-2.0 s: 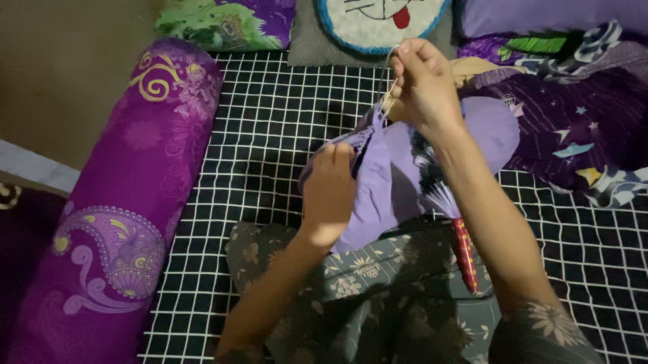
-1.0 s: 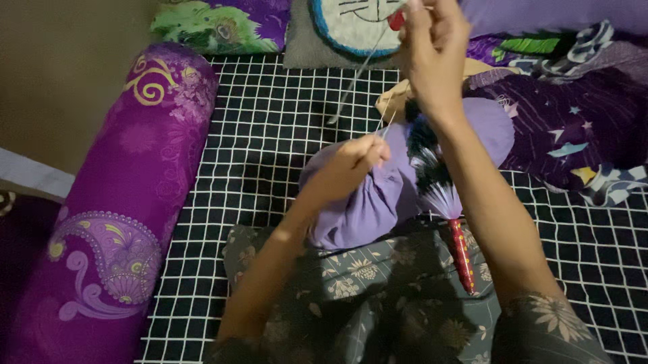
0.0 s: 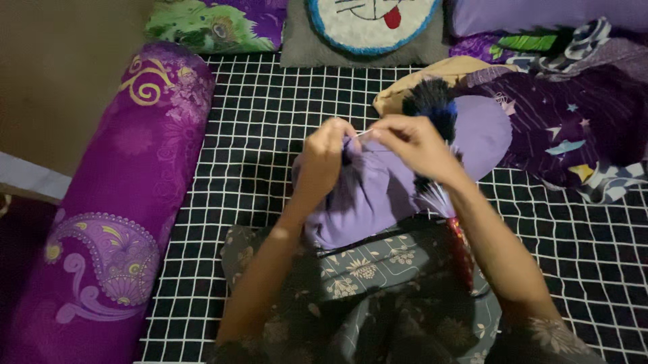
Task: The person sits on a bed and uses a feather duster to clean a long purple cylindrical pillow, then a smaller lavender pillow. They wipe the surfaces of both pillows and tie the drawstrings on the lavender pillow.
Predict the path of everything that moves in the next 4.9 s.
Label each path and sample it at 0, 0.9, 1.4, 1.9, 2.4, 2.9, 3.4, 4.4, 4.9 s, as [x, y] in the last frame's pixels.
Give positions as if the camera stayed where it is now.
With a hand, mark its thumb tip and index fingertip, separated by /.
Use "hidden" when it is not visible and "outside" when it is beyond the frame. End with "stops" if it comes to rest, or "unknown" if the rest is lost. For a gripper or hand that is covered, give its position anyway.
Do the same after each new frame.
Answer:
lavender drawstring bolster pillow: [393, 177] [391, 177] [393, 169] [391, 177] [391, 177] [384, 182] [388, 189] stops
left hand: [336, 122]/[349, 137] [291, 76]/[308, 69] [185, 19]/[196, 7] [195, 123]/[203, 124] [159, 145]/[168, 151] [244, 102]/[244, 86] [386, 125]/[381, 97] [372, 116]/[372, 113] [361, 108]/[351, 111]
right hand: [376, 134]/[369, 136] [427, 82]/[416, 88] [522, 53]/[522, 65] [534, 91]/[552, 103] [512, 140]/[509, 138] [509, 90]/[500, 76] [389, 119]/[387, 110] [391, 113]/[381, 118] [390, 123]/[378, 115]

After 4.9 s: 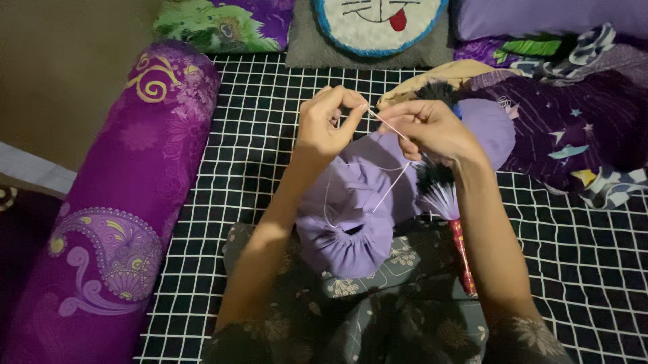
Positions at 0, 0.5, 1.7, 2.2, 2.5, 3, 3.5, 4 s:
lavender drawstring bolster pillow: [387, 188] [387, 186] [394, 173] [393, 177] [395, 178] [393, 179] [392, 185] [396, 180]
left hand: [363, 107]/[354, 110] [363, 107]/[354, 109] [212, 110]/[215, 110] [217, 129]/[215, 124] [208, 129]/[203, 121] [211, 128]/[205, 119] [318, 41]/[318, 9] [385, 63]/[365, 35]
right hand: [392, 123]/[380, 115] [391, 112]/[388, 104] [555, 103]/[550, 107] [562, 112]/[560, 117] [564, 115]/[561, 116] [568, 123]/[560, 127] [425, 131]/[435, 96] [398, 92]/[389, 97]

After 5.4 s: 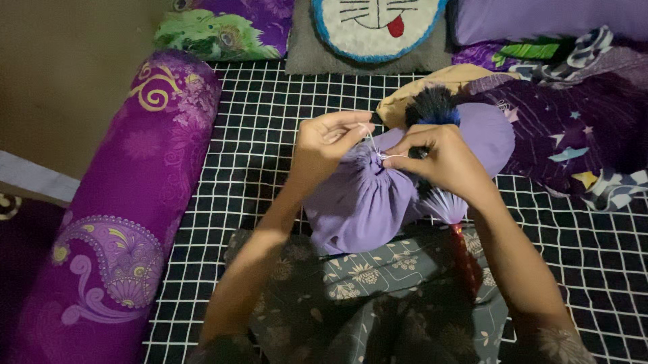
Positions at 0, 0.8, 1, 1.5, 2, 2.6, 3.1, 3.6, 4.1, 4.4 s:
left hand: [365, 130]/[371, 115] [353, 145]/[355, 140] [346, 167]/[342, 159] [375, 142]/[382, 132] [381, 148]/[377, 120] [377, 145]/[379, 137] [370, 137]/[373, 131] [368, 138]/[372, 135] [364, 135]/[366, 129] [362, 136]/[369, 130]
right hand: [389, 165]/[393, 158] [414, 156]/[410, 160] [422, 150]/[422, 165] [401, 134]/[390, 130] [393, 144]/[399, 128] [389, 131]/[387, 124] [372, 148]/[373, 140] [375, 150]/[372, 150] [380, 146]/[384, 130] [376, 146]/[382, 140]

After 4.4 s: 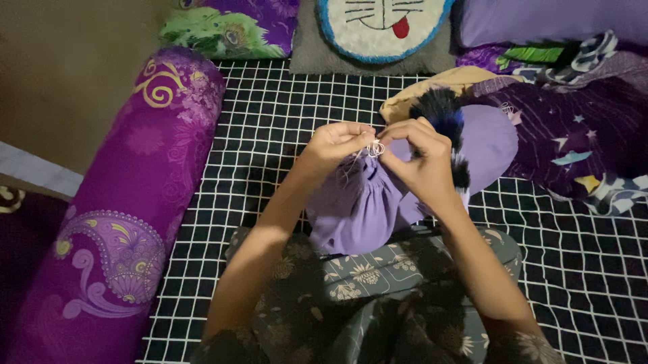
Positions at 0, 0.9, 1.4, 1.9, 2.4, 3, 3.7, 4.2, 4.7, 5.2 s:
lavender drawstring bolster pillow: [397, 186] [391, 183] [392, 179] [399, 173] stops
feather duster with red handle: [458, 172] [458, 172] [440, 170] [436, 150] [419, 133] [404, 178] [381, 147] [357, 113] [372, 133] [403, 108]
left hand: [365, 137]/[373, 131] [349, 118]/[350, 114] [332, 203]/[295, 159] [380, 184]/[346, 138] [372, 180]/[336, 140] [360, 175]/[317, 142] [349, 167]/[306, 142] [352, 166]/[313, 139] [348, 170]/[316, 144] [342, 173]/[314, 146]
right hand: [381, 146]/[386, 141] [386, 179]/[390, 175] [436, 216]/[451, 208] [467, 205]/[465, 196] [455, 201]/[451, 190] [413, 228]/[424, 207] unknown

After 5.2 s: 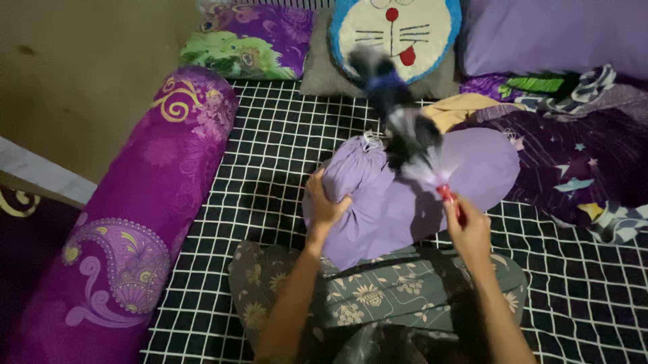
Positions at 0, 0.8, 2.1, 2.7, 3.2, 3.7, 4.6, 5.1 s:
lavender drawstring bolster pillow: [405, 197] [403, 196] [403, 197] [407, 195] [404, 191] [405, 186] [406, 186] [412, 183]
feather duster with red handle: [409, 133] [372, 144] [392, 146] [383, 151] [390, 156] [423, 128] [419, 127] [371, 176]
left hand: [348, 193]/[322, 166] [344, 194]/[321, 168] [343, 196]/[320, 170] [346, 183]/[332, 158] [347, 169]/[338, 144] [355, 170]/[343, 147] [358, 177]/[349, 155] [351, 180]/[344, 160]
right hand: [446, 204]/[450, 198] [437, 210]/[442, 197] [439, 205]/[447, 198] [446, 215]/[451, 207] [457, 214]/[460, 206] [459, 202]/[462, 196] [462, 208]/[464, 199] [455, 216]/[458, 204]

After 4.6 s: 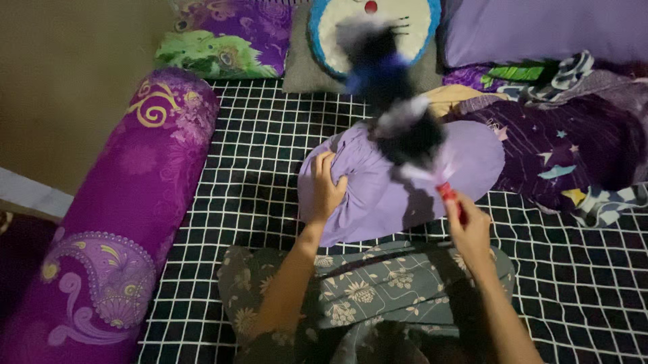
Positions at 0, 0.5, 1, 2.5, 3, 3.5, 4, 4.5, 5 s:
lavender drawstring bolster pillow: [393, 182] [398, 178] [390, 186] [350, 192] [346, 181] stops
feather duster with red handle: [403, 121] [358, 173] [400, 145] [380, 152] [442, 118] [456, 114] [374, 181] [386, 154] [452, 108]
left hand: [344, 175]/[335, 153] [338, 178]/[330, 158] [321, 183]/[312, 163] [359, 189]/[326, 151] [353, 195]/[320, 149] [351, 195]/[317, 148] [352, 191]/[319, 148] [352, 189]/[322, 151] [354, 189]/[326, 152]
right hand: [449, 201]/[450, 192] [442, 209]/[445, 197] [449, 210]/[451, 203] [463, 215]/[469, 202] [475, 211]/[481, 199] [480, 212]/[487, 200] [476, 217]/[484, 203] [474, 211]/[483, 197] [482, 208]/[487, 195]

